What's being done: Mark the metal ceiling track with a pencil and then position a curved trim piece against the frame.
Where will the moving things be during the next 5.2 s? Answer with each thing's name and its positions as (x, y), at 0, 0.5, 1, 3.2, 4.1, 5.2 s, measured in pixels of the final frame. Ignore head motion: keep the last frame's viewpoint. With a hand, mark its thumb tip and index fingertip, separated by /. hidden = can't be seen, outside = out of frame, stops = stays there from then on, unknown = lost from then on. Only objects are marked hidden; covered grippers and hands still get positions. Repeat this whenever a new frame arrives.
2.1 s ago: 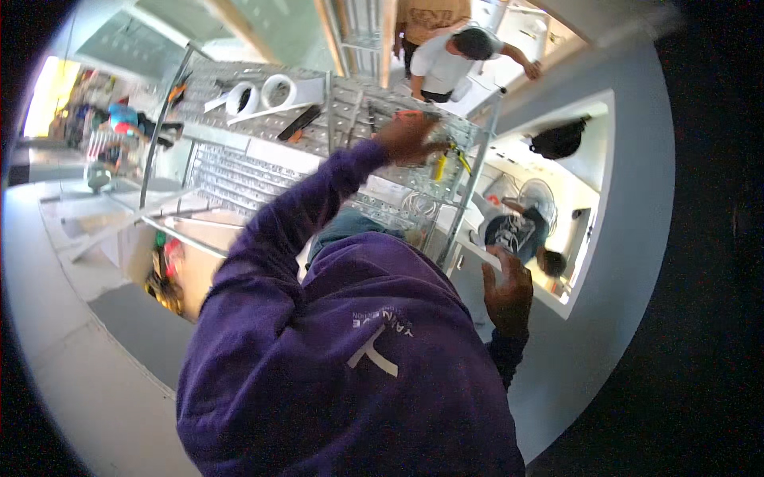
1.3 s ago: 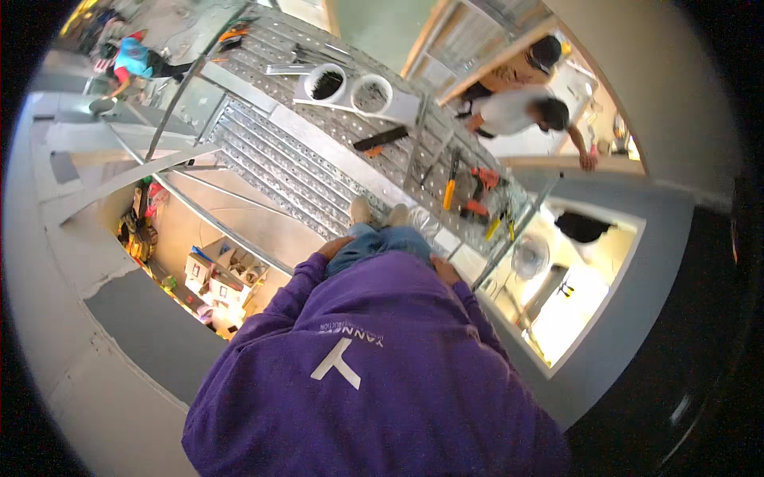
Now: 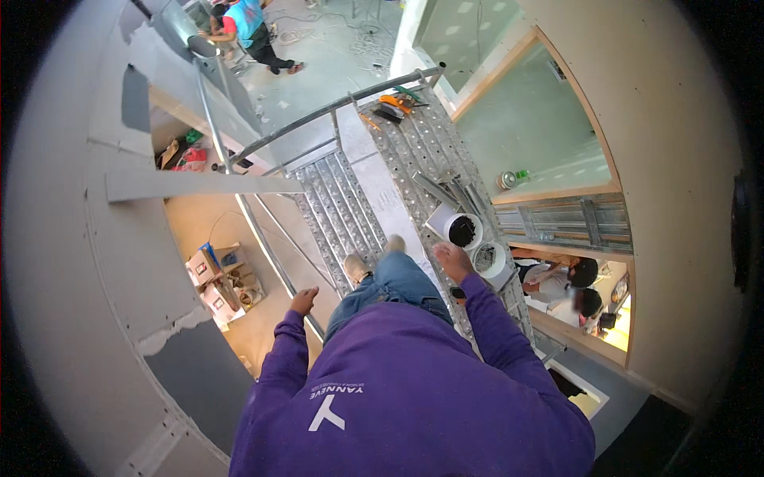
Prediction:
yellow pencil: (369, 120) (369, 120) (367, 118) (374, 400) outside hidden
left hand: (318, 288)/(317, 292) (299, 269)/(300, 275) (277, 215)/(280, 227) (472, 359)/(471, 352) unknown
right hand: (436, 249)/(438, 250) (392, 127)/(396, 132) (376, 91)/(378, 92) (398, 440)/(398, 434) outside unknown

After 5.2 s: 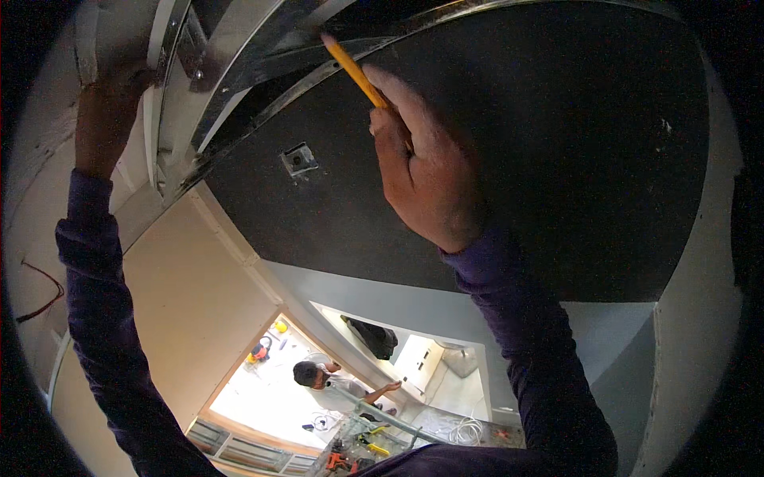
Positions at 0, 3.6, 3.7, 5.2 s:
yellow pencil: (356, 74) (679, 207) (681, 269) (702, 332)
long white trim board: (155, 83) hidden hidden outside
right hand: (374, 126)/(372, 78) (667, 268)/(691, 214) (667, 316)/(690, 272) (696, 352)/(706, 341)

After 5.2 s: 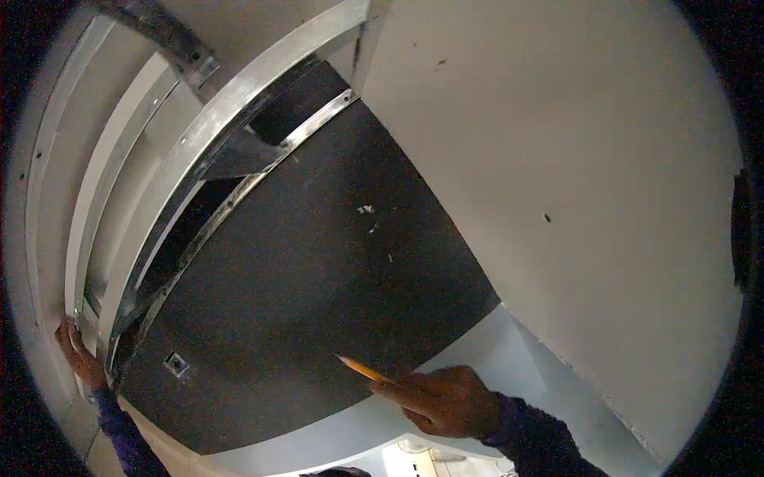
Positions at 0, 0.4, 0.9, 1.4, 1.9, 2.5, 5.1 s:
yellow pencil: (365, 371) (457, 375) (442, 308) (247, 232) (190, 224) (134, 240) (88, 316)
long white trim board: (101, 149) (76, 207) (68, 211) (69, 229) (59, 220) (47, 234) (64, 311)
left hand: (83, 338)/(70, 321) (94, 407)/(81, 392) (90, 412)/(77, 398) (98, 427)/(84, 412) (79, 398)/(67, 384) (48, 314)/(39, 302) (63, 306)/(64, 301)
right hand: (403, 403)/(375, 383) (489, 393)/(474, 383) (453, 344)/(443, 309) (230, 261)/(222, 224) (163, 256)/(180, 228) (132, 265)/(149, 249) (87, 319)/(91, 313)

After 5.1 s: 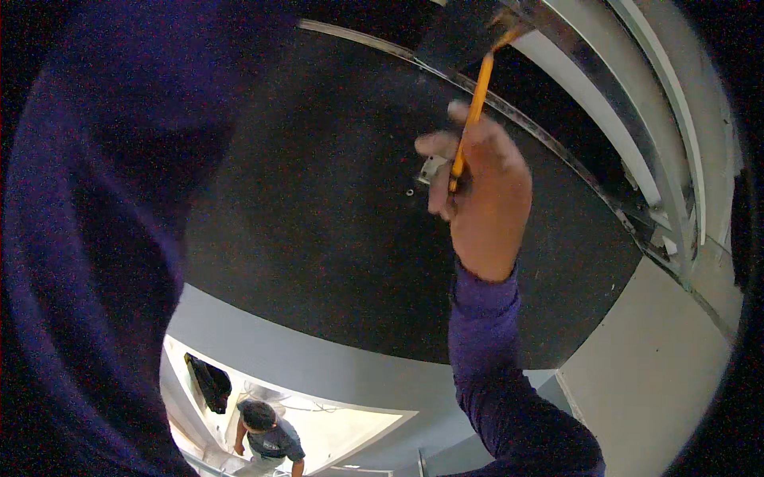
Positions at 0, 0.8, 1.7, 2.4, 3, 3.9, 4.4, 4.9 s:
yellow pencil: (474, 113) (309, 107) (146, 18) (148, 22) (149, 26) (155, 30) (340, 340) (494, 462)
long white trim board: (663, 72) outside hidden hidden hidden hidden hidden hidden
right hand: (483, 121)/(454, 112) (331, 52)/(326, 64) (134, 25)/(148, 26) (137, 27)/(147, 30) (137, 34)/(148, 34) (143, 29)/(149, 37) (367, 411)/(369, 405) outside/(494, 466)

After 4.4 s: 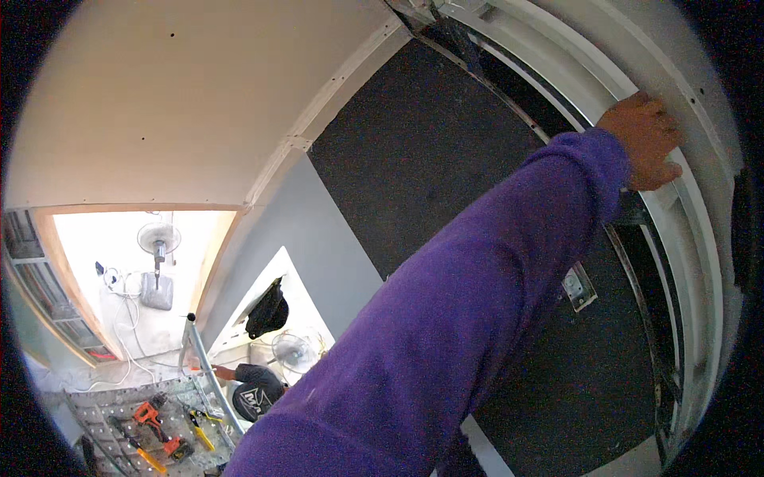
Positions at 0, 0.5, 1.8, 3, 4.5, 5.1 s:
yellow pencil: (482, 289) (459, 454) hidden hidden hidden hidden
long white trim board: (680, 167) (694, 191) (698, 272) (689, 278) hidden hidden
left hand: (675, 175)/(669, 137) (689, 182)/(682, 142) (677, 175)/(683, 158) (670, 129)/(671, 117) unknown
right hand: (420, 364)/(419, 364) (452, 463)/(453, 462) unknown

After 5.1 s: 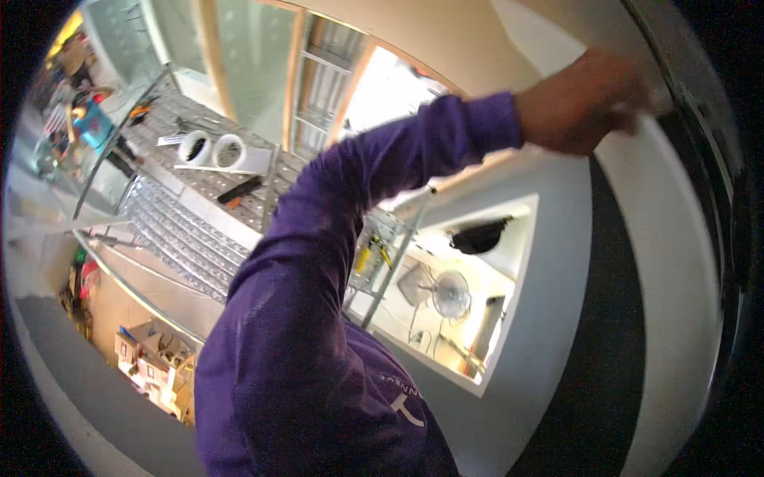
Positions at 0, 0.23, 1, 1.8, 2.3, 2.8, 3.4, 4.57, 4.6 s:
yellow pencil: hidden hidden (318, 326) (325, 254) (327, 234) (231, 198) (302, 273) hidden hidden
long white trim board: (674, 238) (534, 244) (217, 167) (194, 174) (123, 154) (101, 143) (224, 163) (281, 179) (281, 182)
left hand: (621, 132)/(640, 116) (460, 139)/(467, 121) (166, 168)/(194, 163) (167, 158)/(167, 149) (103, 124)/(105, 116) (90, 145)/(96, 135) (181, 181)/(190, 176) (290, 176)/(296, 172) (292, 176)/(298, 173)

